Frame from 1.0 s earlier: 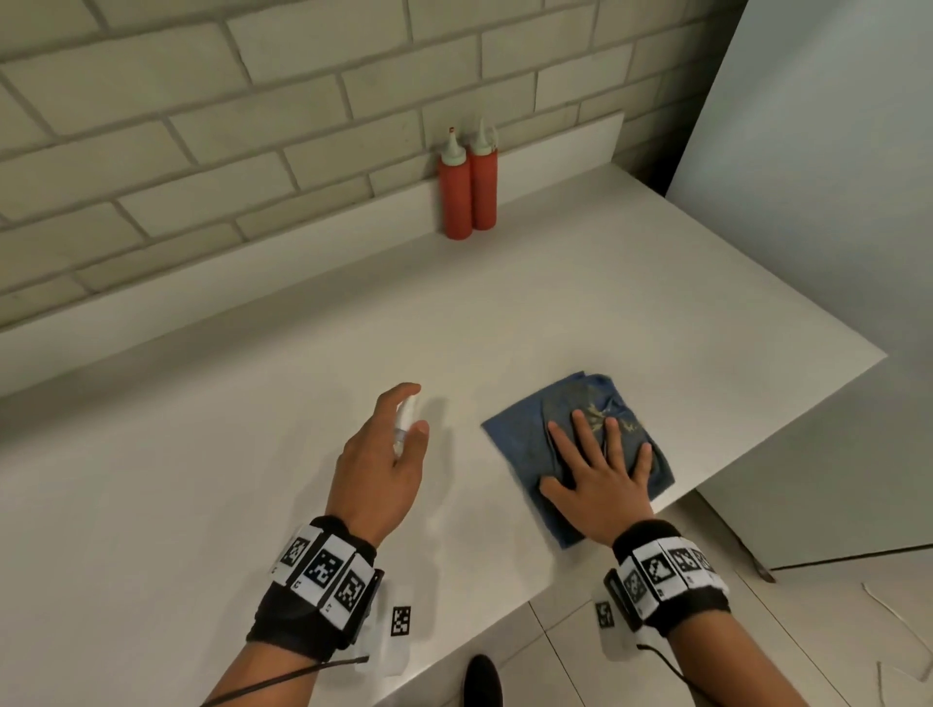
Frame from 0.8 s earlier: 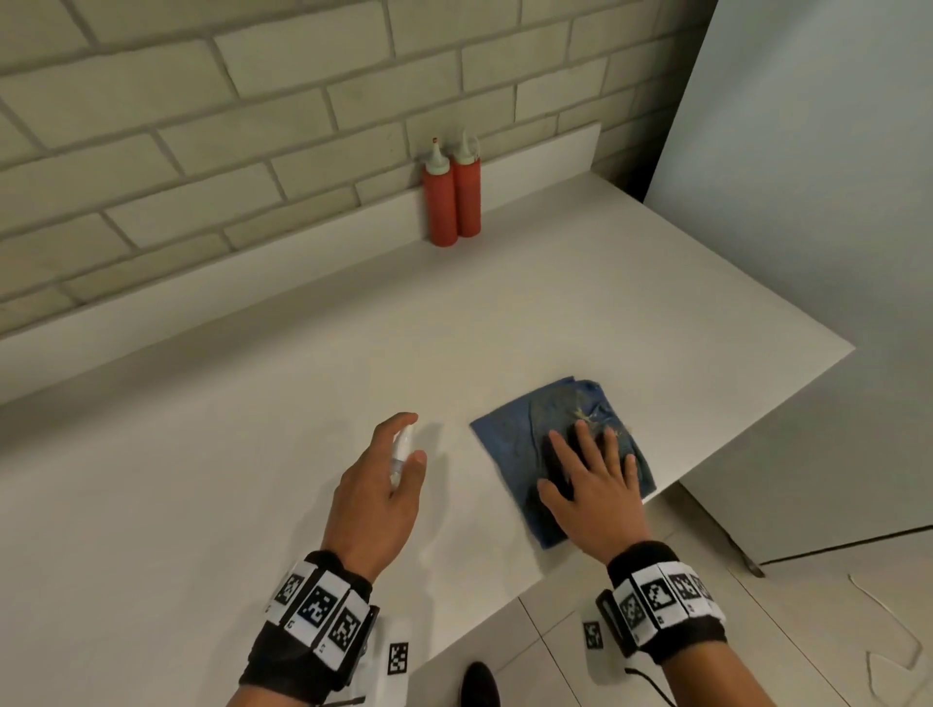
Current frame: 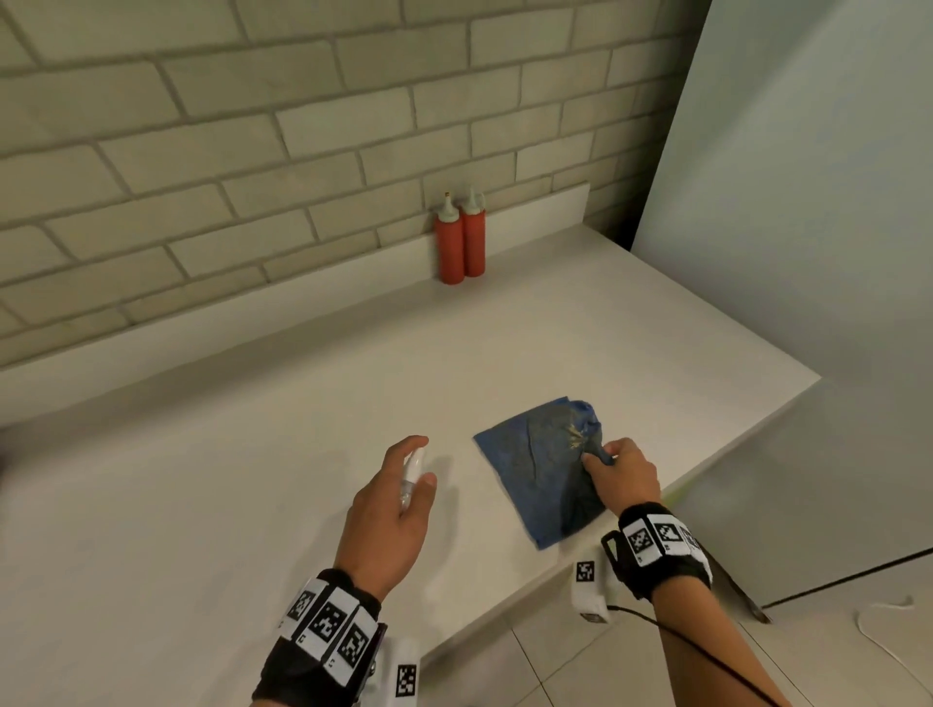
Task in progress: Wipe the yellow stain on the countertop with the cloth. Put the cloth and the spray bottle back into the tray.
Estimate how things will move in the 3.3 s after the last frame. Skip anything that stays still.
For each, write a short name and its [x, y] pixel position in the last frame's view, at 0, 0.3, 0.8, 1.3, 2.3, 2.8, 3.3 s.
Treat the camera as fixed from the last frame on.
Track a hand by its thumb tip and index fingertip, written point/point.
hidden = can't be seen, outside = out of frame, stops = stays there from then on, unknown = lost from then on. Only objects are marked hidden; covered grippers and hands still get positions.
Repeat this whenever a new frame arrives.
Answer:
blue cloth: [542, 466] [534, 458] [377, 493] outside outside outside outside
small white spray bottle: [411, 477] [370, 481] [139, 547] outside outside outside outside
left hand: [428, 474]/[429, 441] [386, 477]/[387, 442] [170, 536]/[157, 496] outside outside outside outside
right hand: [586, 456]/[600, 459] [552, 427]/[556, 430] [375, 439]/[375, 445] outside outside outside outside

